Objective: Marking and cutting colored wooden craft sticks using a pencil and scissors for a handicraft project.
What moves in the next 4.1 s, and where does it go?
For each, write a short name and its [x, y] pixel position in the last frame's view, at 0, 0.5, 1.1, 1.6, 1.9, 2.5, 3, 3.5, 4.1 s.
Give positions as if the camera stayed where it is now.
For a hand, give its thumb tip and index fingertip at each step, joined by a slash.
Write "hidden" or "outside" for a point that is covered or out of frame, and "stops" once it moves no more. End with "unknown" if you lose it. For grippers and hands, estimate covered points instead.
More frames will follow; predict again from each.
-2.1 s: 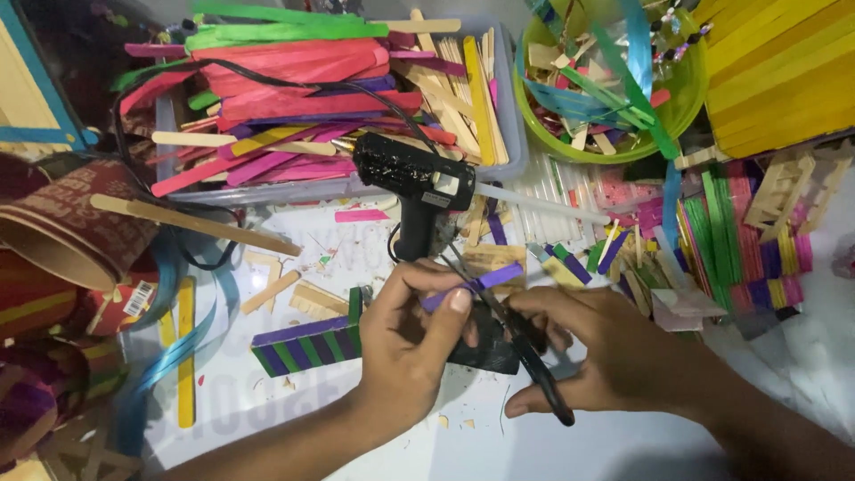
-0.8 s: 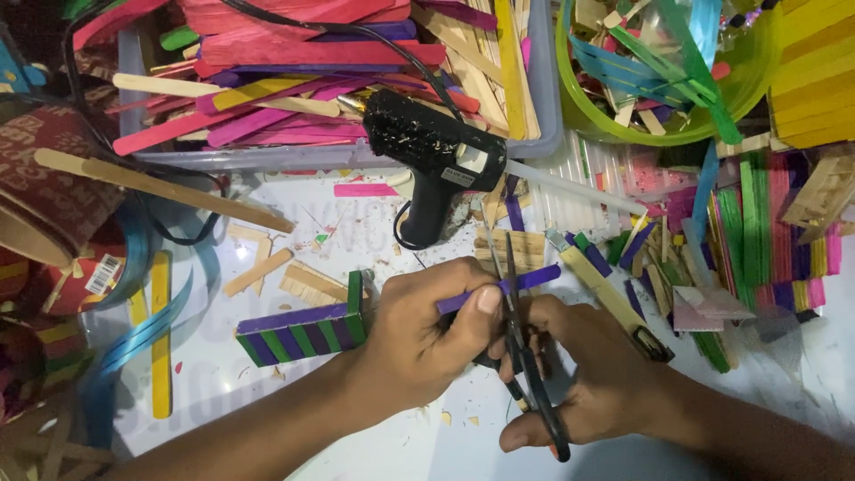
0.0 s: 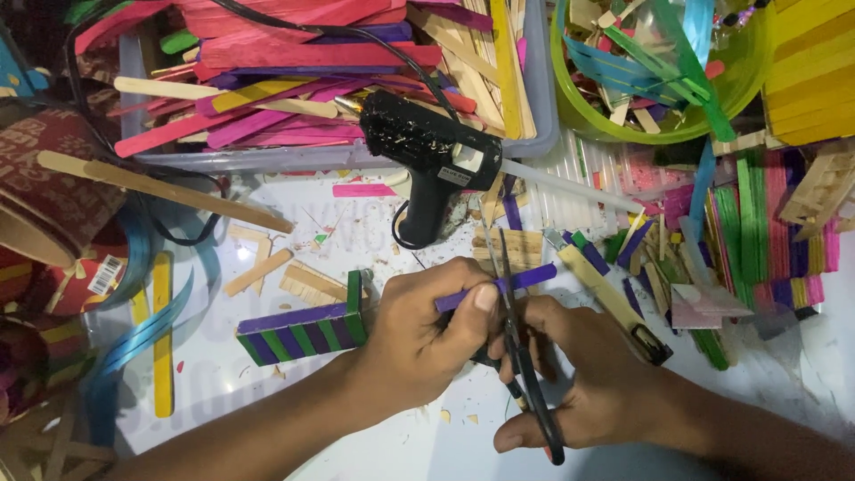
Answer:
black-handled scissors: [517, 345] [518, 342] [518, 339] [516, 336] [515, 332] [519, 343] [519, 335] [651, 291] [591, 254]
purple craft stick: [488, 290] [487, 289] [485, 290] [484, 289] [484, 288] [493, 304] [474, 314] [483, 301] hidden
left hand: [490, 290]/[492, 327] [489, 292]/[490, 327] [487, 290]/[488, 325] [488, 290]/[486, 325] [486, 290]/[486, 322] [496, 303]/[498, 341] [496, 309]/[489, 346] [476, 302]/[483, 335] [545, 350]/[490, 365]
right hand: [497, 445]/[498, 343] [495, 442]/[499, 340] [490, 437]/[501, 348] [490, 436]/[504, 350] [491, 432]/[499, 344] [494, 440]/[512, 353] [493, 424]/[511, 345] [690, 328]/[653, 261] [535, 351]/[541, 353]

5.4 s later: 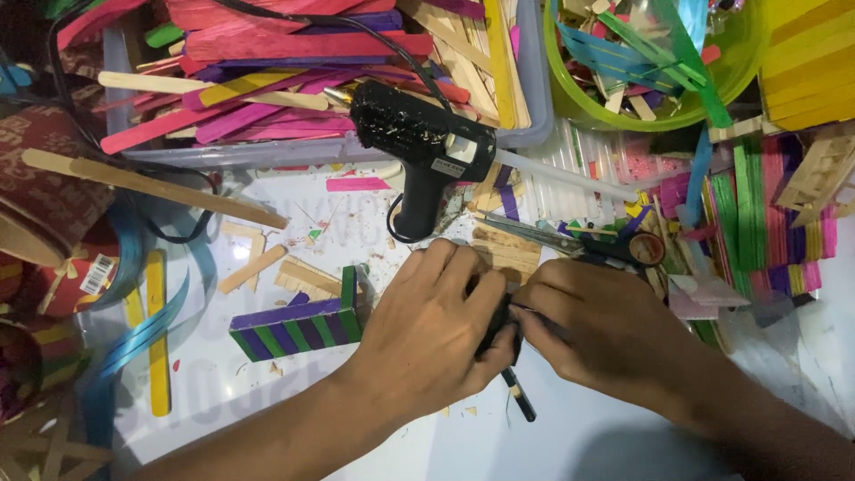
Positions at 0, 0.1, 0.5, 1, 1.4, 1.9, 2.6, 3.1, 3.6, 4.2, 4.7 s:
purple craft stick: hidden hidden [526, 313] [524, 311] [546, 297] [547, 314] [547, 311] [547, 308] [534, 307] stops
dark green craft stick: [695, 73] [695, 73] [695, 73] [695, 73] [695, 73] [695, 73] [695, 73] [695, 73] [695, 73] [793, 95] [497, 286]
left hand: [511, 319]/[486, 299] [511, 322]/[485, 299] [511, 320]/[482, 301] [504, 321]/[480, 303] [521, 312]/[497, 287] [538, 330]/[524, 315] [522, 324]/[520, 320] [524, 318]/[529, 304] [519, 315]/[511, 313] [508, 313]/[505, 303] [492, 296]/[509, 307]
right hand: [522, 315]/[525, 308] [521, 315]/[523, 309] [519, 314]/[521, 314] [515, 316]/[517, 317] [532, 308]/[533, 309] [548, 313]/[531, 302] [528, 336]/[529, 315] [533, 331]/[544, 291] [693, 119]/[728, 63] outside [581, 329]/[562, 315]

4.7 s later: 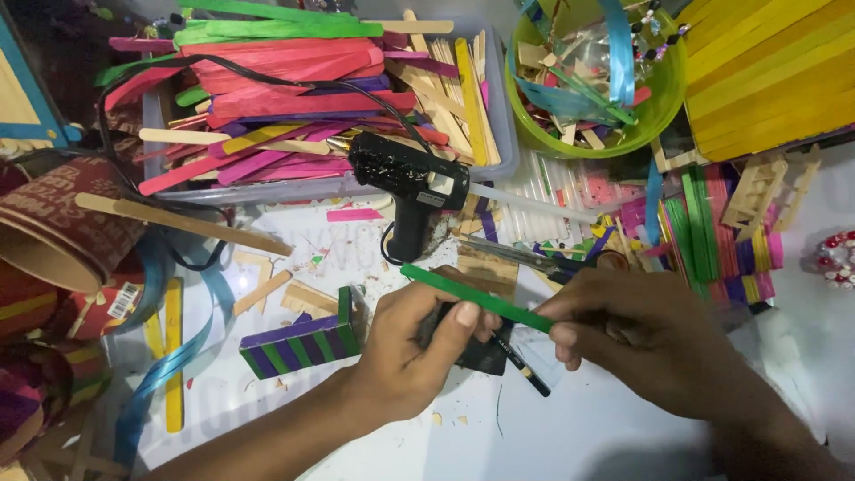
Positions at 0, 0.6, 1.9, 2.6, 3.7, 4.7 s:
dark green craft stick: [476, 298] [685, 134] [599, 84] stops
olive green craft stick: [671, 337] [671, 337] [683, 344] [624, 345] [548, 318] [505, 347]
left hand: [470, 305]/[487, 316] [513, 329]/[519, 312] [503, 325]/[512, 309] [521, 338]/[520, 312] [508, 345]/[510, 340] [506, 347]/[510, 314]
right hand: [552, 334]/[536, 324] [765, 225]/[738, 215] [688, 369]/[682, 343] [700, 379]/[695, 375] [550, 329]/[540, 296] [545, 308]/[539, 289]

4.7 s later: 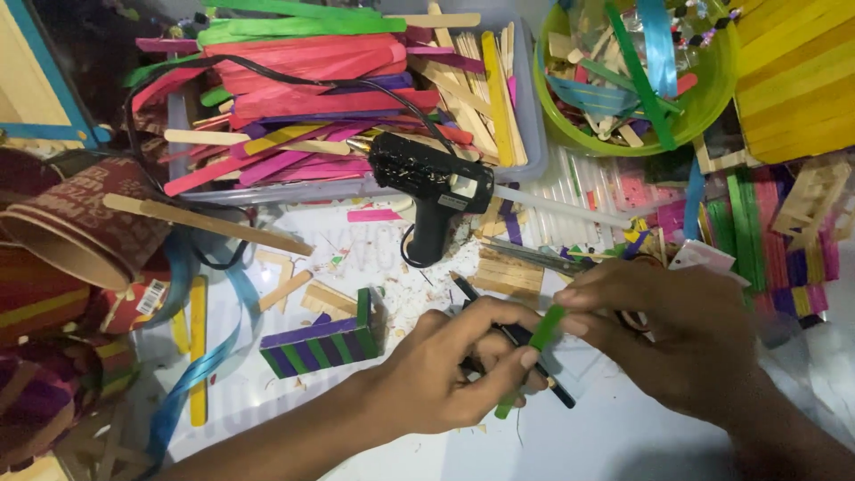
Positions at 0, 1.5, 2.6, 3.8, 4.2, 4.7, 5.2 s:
olive green craft stick: [530, 359] [724, 83] [657, 60] stops
bright green craft stick: hidden hidden [317, 16] [462, 305] [500, 316] [337, 63] [340, 90]
left hand: [531, 360]/[536, 325] [525, 351]/[542, 340] [518, 348]/[538, 348] [472, 318]/[482, 295] [500, 336]/[510, 302] [511, 343]/[521, 323] [508, 342]/[524, 326]
right hand: [574, 319]/[568, 299] [758, 167]/[778, 166] [393, 29]/[382, 8] [567, 317]/[552, 309] [605, 316]/[591, 299] [417, 56]/[432, 56] outside

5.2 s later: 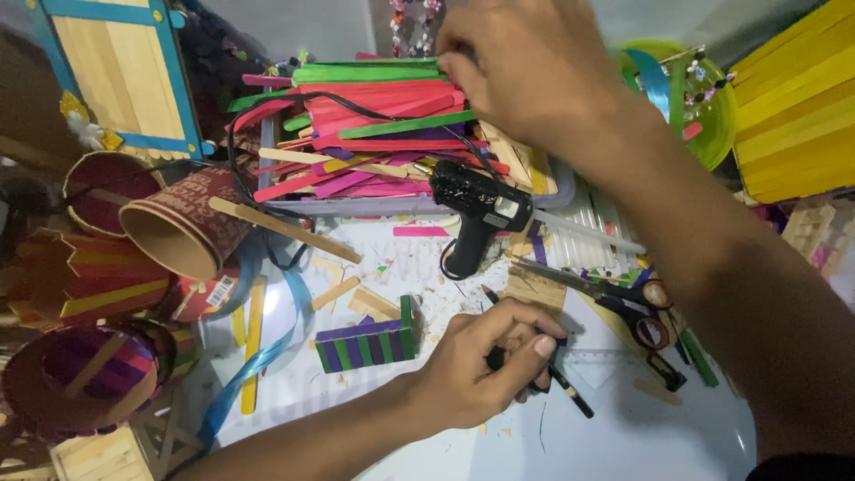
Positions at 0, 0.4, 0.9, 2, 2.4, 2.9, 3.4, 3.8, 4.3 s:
black-handled scissors: [608, 294] [608, 294] [608, 294] [674, 362] [586, 299] [587, 321] [585, 325] [590, 320] [590, 320]
bright green craft stick: [381, 63] [537, 254] [581, 345] [494, 332] [513, 319] [536, 311] [542, 310] stops
left hand: [545, 342]/[557, 331] [511, 304]/[544, 301] [563, 365]/[576, 353] [497, 305]/[515, 270] [517, 320]/[525, 286] [539, 324]/[546, 299] [542, 321]/[550, 301] stops
right hand: [446, 54]/[447, 53] [632, 265]/[621, 252] [622, 343]/[607, 335] [748, 401]/[713, 333] [627, 381]/[578, 275] [627, 408]/[585, 307] [622, 413]/[577, 304] [622, 402]/[572, 295] [624, 399]/[570, 299]

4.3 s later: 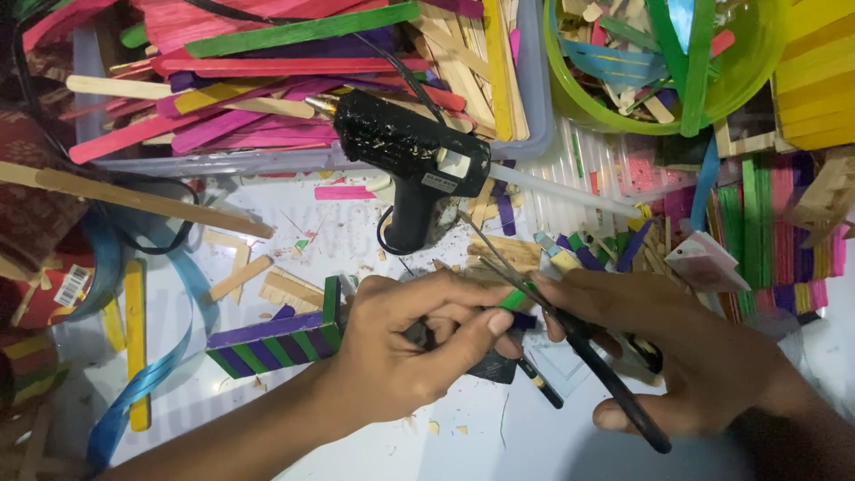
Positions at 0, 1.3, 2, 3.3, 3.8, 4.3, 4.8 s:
black-handled scissors: [562, 322] [658, 307] [530, 359] [530, 355] [526, 350] [532, 358] [528, 351]
bright green craft stick: [505, 306] [523, 316] [414, 346] [412, 348] stops
left hand: [502, 319]/[515, 298] [428, 260]/[491, 244] [482, 327]/[493, 341] stops
right hand: [600, 407]/[541, 277] [658, 404]/[626, 359] [533, 456]/[488, 331] [528, 458]/[505, 317] [522, 456]/[497, 313] [532, 459]/[547, 304] [524, 450]/[541, 308]

